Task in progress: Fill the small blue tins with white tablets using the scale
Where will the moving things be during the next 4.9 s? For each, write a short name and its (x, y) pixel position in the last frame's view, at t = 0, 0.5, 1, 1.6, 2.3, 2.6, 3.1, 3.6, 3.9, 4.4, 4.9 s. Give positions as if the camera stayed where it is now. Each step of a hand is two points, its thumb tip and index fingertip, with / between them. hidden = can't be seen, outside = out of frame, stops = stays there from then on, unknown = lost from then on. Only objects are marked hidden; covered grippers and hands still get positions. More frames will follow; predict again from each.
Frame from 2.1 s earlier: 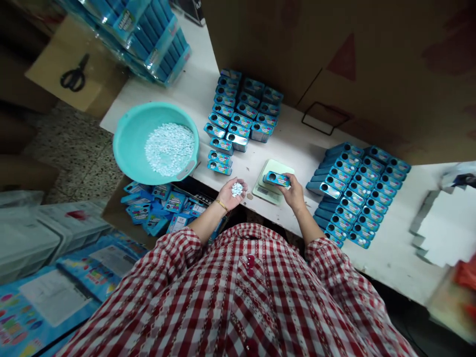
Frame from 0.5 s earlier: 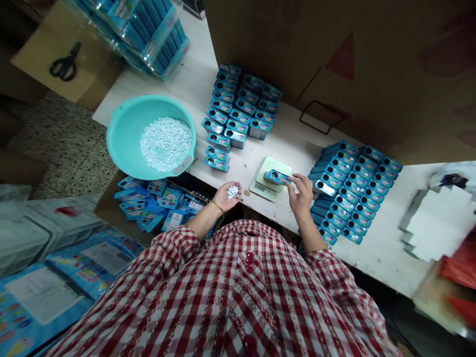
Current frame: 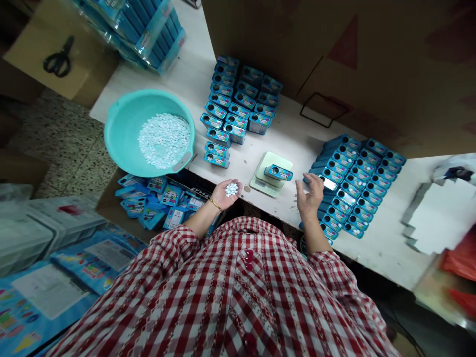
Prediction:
small blue tin: (278, 173) (273, 161) (256, 134) stops
small blue tin: (326, 183) (326, 183) (302, 177) (275, 170) stops
handful of white tablets: (231, 189) (225, 189) (222, 190) (236, 191) (232, 197) (237, 195) (245, 188) (235, 197) (240, 196) (251, 182) (238, 197)
left hand: (232, 181)/(235, 181) (226, 181)/(229, 180) (223, 183)/(226, 181) (237, 184)/(241, 182) (239, 188)/(244, 187) (243, 188)/(247, 186) (247, 180)/(253, 178) (239, 188)/(248, 186) (245, 189)/(251, 186) (253, 174)/(259, 173) (245, 188)/(251, 185)
right hand: (298, 182)/(303, 175) (277, 168)/(278, 159) (301, 164)/(301, 158) (279, 176)/(276, 175) (241, 200)/(237, 195) (245, 200)/(241, 197) (275, 172)/(271, 167) (243, 200)/(240, 197) (246, 201)/(242, 200) (277, 172)/(272, 167) (245, 202)/(238, 192)

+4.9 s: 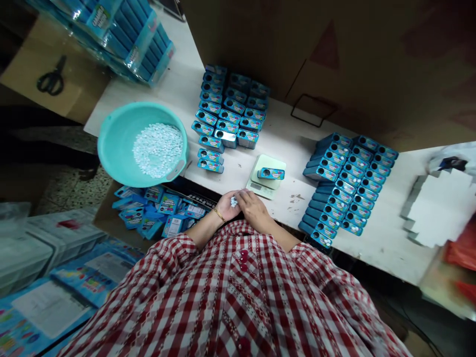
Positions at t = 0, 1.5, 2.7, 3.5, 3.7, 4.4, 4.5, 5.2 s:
small blue tin: (271, 174) (269, 175) (270, 173) (232, 148) stops
handful of white tablets: (234, 201) (232, 197) (231, 183) (203, 207) (213, 205) (232, 204) (232, 204) (219, 201)
left hand: (240, 192)/(245, 189) (232, 185)/(236, 189) (233, 172)/(235, 176) (203, 195)/(206, 197) (214, 193)/(217, 195) (238, 199)/(240, 196) (239, 198)/(241, 195) (225, 195)/(227, 191)
right hand: (240, 206)/(233, 196) (274, 178)/(274, 169) (272, 178)/(275, 169) (226, 155)/(225, 154) (225, 177)/(222, 175) (288, 187)/(292, 176) (282, 183)/(288, 171) (261, 160)/(258, 150)

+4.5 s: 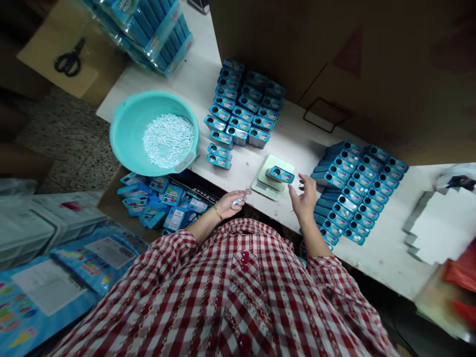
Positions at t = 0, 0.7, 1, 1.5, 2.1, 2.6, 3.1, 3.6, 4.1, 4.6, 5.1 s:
small blue tin: (328, 178) (328, 178) (330, 178) (276, 175) (278, 177) (278, 177) (281, 178) (265, 174) (262, 175) (269, 175) (268, 179)
handful of white tablets: (238, 201) (225, 196) (232, 194) (239, 193) (237, 208) (244, 193) (216, 165) hidden hidden hidden hidden
left hand: (245, 196)/(247, 193) (232, 191)/(233, 188) (239, 188)/(241, 186) (242, 187)/(247, 187) (242, 200)/(244, 200) (251, 186)/(259, 184) (211, 153)/(215, 155) (234, 159)/(243, 160) (255, 164)/(260, 163) (258, 165)/(263, 164) (259, 165)/(266, 163)
right hand: (290, 185)/(297, 173) (271, 160)/(269, 150) (328, 184)/(328, 181) (272, 183)/(269, 177) (244, 207)/(241, 204) (275, 185)/(271, 182) (281, 181)/(287, 170) (268, 184)/(269, 168) (260, 187)/(245, 177) (270, 184)/(263, 171) (276, 186)/(271, 172)

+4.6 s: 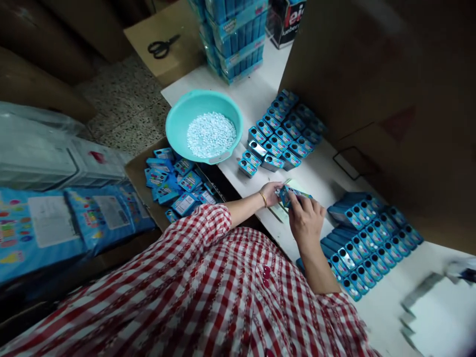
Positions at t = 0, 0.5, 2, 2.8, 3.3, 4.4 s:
small blue tin: (293, 197) (290, 200) (299, 203) (299, 203) (290, 202) (267, 176)
handful of white tablets: hidden hidden (254, 217) (262, 220) (268, 192) (249, 202)
left hand: (283, 184)/(288, 185) (283, 185)/(291, 186) (261, 211)/(267, 212) (270, 215)/(272, 216) (270, 183)/(277, 185) (252, 195)/(255, 197)
right hand: (292, 206)/(290, 192) (295, 210)/(295, 195) (256, 222)/(252, 217) (272, 225)/(268, 219) (290, 209)/(295, 196) (285, 234)/(282, 229)

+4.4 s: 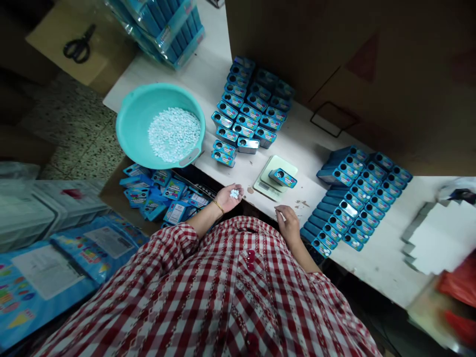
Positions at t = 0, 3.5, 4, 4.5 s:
open cardboard box of blue tins: (160, 196) (171, 209) (173, 205) (178, 207)
left hand: (236, 185)/(239, 186) (189, 249)/(189, 250) (150, 230)/(146, 228) (139, 217)/(140, 217)
right hand: (278, 213)/(274, 209) (243, 196)/(239, 186) (227, 184)/(225, 173) (223, 185)/(223, 171)

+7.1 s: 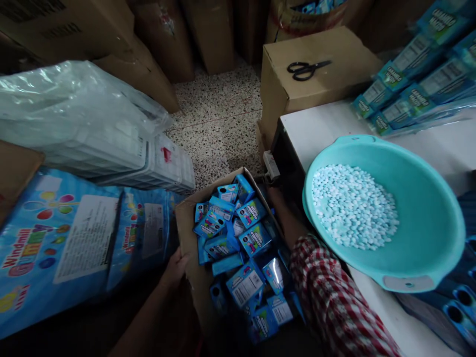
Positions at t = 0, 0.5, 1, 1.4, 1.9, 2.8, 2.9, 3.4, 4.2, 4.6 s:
open cardboard box of blue tins: (238, 258) (247, 258) (256, 259) (246, 234) (248, 215) stops

